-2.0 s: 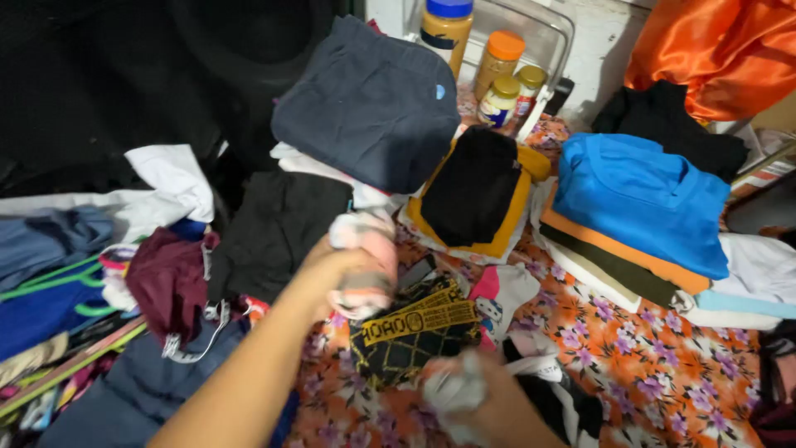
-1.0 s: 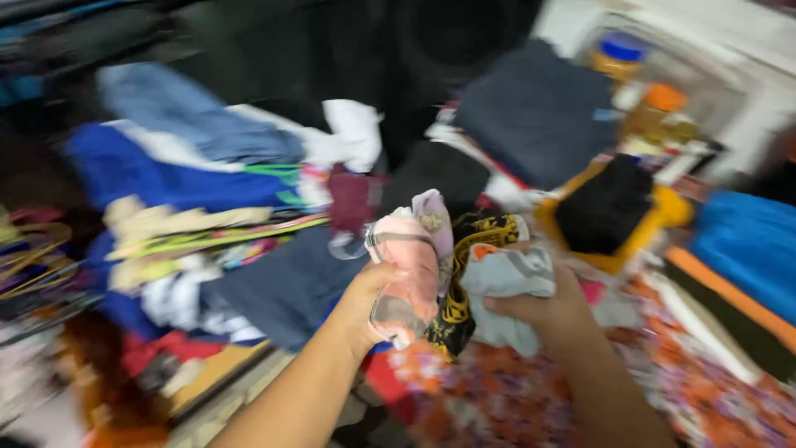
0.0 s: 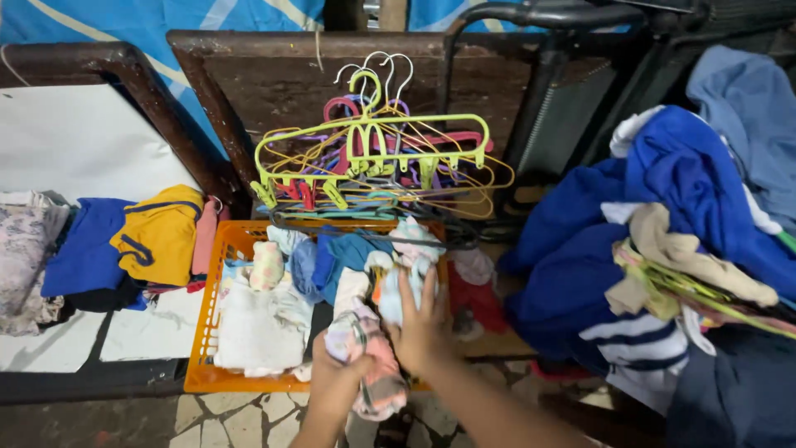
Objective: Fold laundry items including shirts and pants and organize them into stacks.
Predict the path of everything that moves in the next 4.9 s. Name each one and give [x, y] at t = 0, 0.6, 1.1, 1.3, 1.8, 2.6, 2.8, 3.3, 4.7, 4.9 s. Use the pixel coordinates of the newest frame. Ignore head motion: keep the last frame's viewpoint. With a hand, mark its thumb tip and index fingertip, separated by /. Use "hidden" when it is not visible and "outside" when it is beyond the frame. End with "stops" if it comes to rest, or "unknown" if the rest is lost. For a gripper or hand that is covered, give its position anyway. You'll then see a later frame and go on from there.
pink and grey striped garment: [371, 361] [365, 280] [382, 290] [392, 296] stops
pale blue cloth with orange patch: [400, 291] [423, 281] [439, 284] stops
black and yellow patterned underwear: [454, 350] [397, 367] stops
left hand: [369, 359]/[346, 329] [393, 319]/[384, 273] [443, 306]/[411, 237] [683, 348]/[704, 261] outside outside outside outside outside outside
right hand: [384, 325]/[405, 268] [378, 322]/[393, 282] [446, 312]/[457, 266] [744, 385]/[786, 347] outside outside outside outside outside outside

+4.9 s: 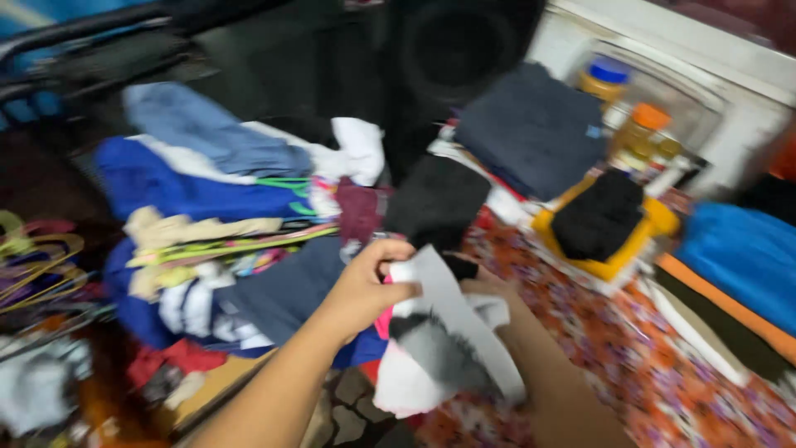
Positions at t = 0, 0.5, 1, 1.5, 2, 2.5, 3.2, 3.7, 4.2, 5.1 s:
grey and white sock: [448, 333] [45, 398] outside outside hidden hidden hidden hidden hidden hidden
pink and white sock: [387, 324] outside outside outside hidden hidden hidden hidden hidden hidden
bunch of black and white socks: [463, 271] outside outside outside hidden hidden hidden hidden hidden hidden
purple and white underwear: hidden hidden hidden hidden hidden [326, 190] [505, 225] [567, 338] [521, 342] [617, 323]
mint blue underwear: hidden hidden hidden hidden hidden hidden [450, 180] [537, 340] stops
maroon bra with lettered straps: [359, 212] [359, 212] [359, 212] [359, 212] [359, 212] [351, 179] [426, 235] [448, 318] stops
left hand: [416, 293]/[417, 262] outside outside outside [174, 254]/[183, 232] [326, 255]/[329, 233] [434, 210]/[441, 191] [543, 325]/[555, 283] [576, 333]/[569, 330] [564, 205]/[572, 232]
right hand: [454, 290]/[447, 259] [73, 348]/[100, 312] outside outside [299, 249]/[285, 221] [324, 208]/[345, 170] [511, 176]/[493, 168] [582, 306]/[570, 300] [577, 327]/[580, 304] [735, 363]/[740, 367]

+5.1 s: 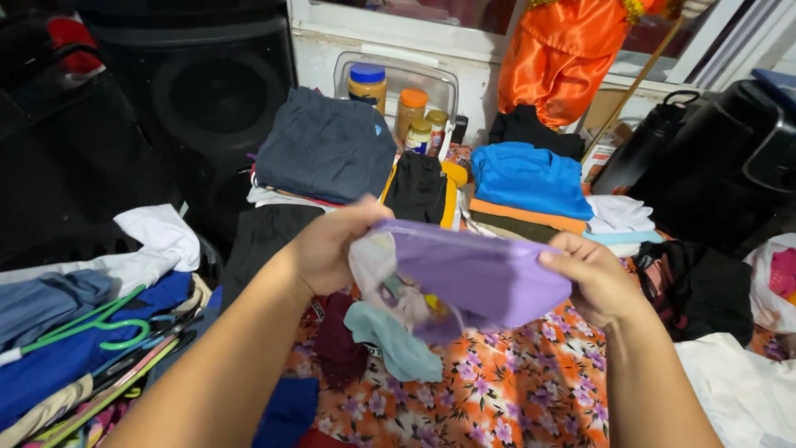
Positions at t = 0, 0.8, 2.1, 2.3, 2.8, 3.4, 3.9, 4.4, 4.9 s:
purple and white underwear: [466, 276] [513, 320] [524, 380] [505, 372] [514, 380] [504, 380] [507, 377] [508, 377] [488, 370]
left hand: [383, 208]/[400, 227] [432, 343]/[442, 336] [493, 363]/[491, 345] [490, 344]/[481, 311] [501, 372]/[493, 351] [500, 370]/[480, 360] [497, 375]/[481, 364] [498, 380]/[493, 366] [480, 364]/[486, 353]
right hand: [542, 258]/[546, 258] [584, 309]/[592, 298] [542, 398]/[571, 374] [525, 381]/[537, 384] [539, 384]/[538, 374] [530, 370]/[535, 366] [537, 371]/[540, 366] [532, 371]/[534, 366] [509, 395]/[494, 376]

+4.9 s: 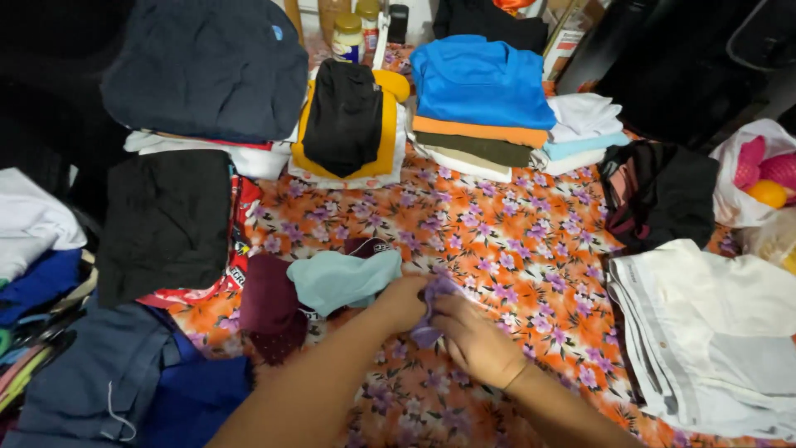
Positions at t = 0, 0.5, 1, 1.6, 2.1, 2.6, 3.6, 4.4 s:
purple and white underwear: [434, 309] [424, 328] [419, 350] [429, 303] [420, 231] [411, 221] stops
mint blue underwear: [343, 279] [343, 279] [343, 279] [343, 279] [359, 279] [384, 256] [436, 294] [459, 249]
left hand: [427, 300]/[434, 287] [419, 295]/[415, 297] [427, 367]/[427, 311] [415, 298]/[408, 291] [342, 279]/[333, 259] [352, 253]/[339, 246] [449, 270]/[442, 219] [365, 227]/[343, 235]
right hand: [453, 335]/[437, 319] [430, 336]/[417, 314] [416, 315]/[426, 313] [437, 315]/[438, 278] [442, 247]/[446, 195] [424, 253]/[427, 243] [456, 257]/[433, 235] [547, 241]/[563, 224]

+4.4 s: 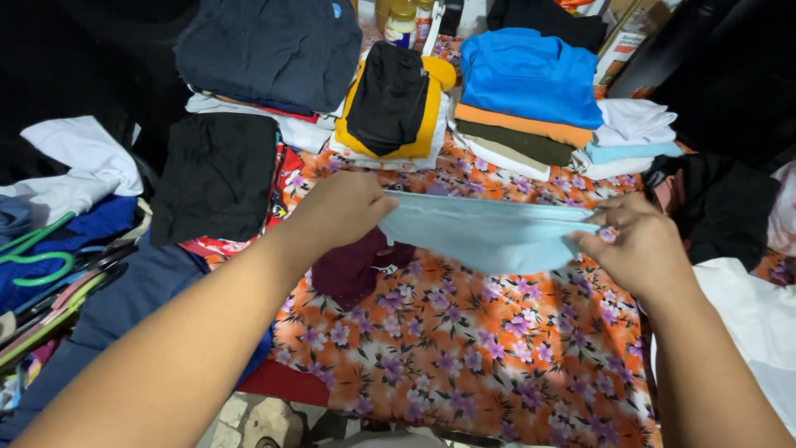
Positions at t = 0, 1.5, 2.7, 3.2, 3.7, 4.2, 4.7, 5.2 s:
mint blue underwear: [488, 234] [494, 226] [468, 242] [465, 265] [446, 283] [457, 296] [467, 238] [499, 238]
left hand: [397, 203]/[375, 209] [442, 203]/[456, 196] [446, 230]/[448, 211] [447, 260]/[445, 249] [439, 290]/[433, 280] [446, 277]/[432, 282] [451, 334]/[465, 326] [343, 257]/[339, 243]
right hand: [578, 239]/[598, 224] [525, 229]/[541, 216] [502, 223]/[466, 227] [475, 265]/[453, 255] [454, 272]/[453, 261] [462, 279]/[472, 262] [492, 238]/[486, 224] [504, 245]/[514, 223]

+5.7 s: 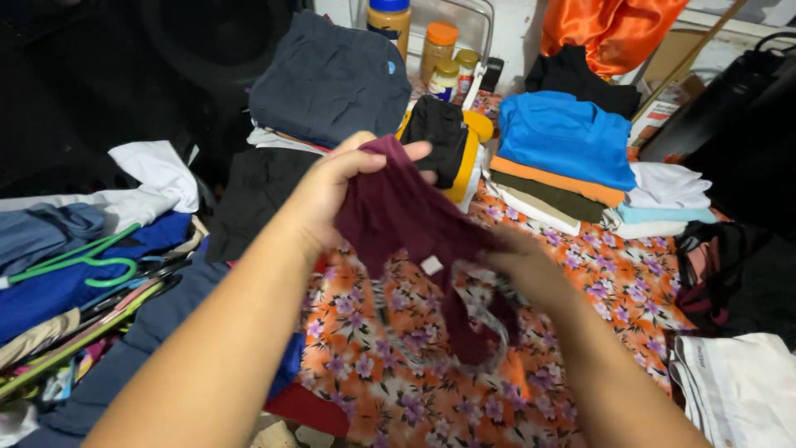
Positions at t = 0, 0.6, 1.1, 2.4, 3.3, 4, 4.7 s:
mint blue underwear: [534, 288] [549, 297] stops
maroon bra with lettered straps: [410, 230] [489, 231] [479, 264] [533, 242] [536, 241] [447, 310] [443, 288]
left hand: [378, 165]/[392, 151] [356, 220]/[374, 204] [463, 219]/[488, 213] [500, 153]/[512, 173] [492, 298]/[509, 265] [477, 257]/[476, 236] [445, 280]/[436, 228]
right hand: [482, 257]/[473, 239] [628, 183]/[625, 198] [549, 216]/[492, 233] [608, 138]/[604, 146] [533, 125]/[542, 144] [476, 306]/[453, 269] [469, 270]/[438, 267]

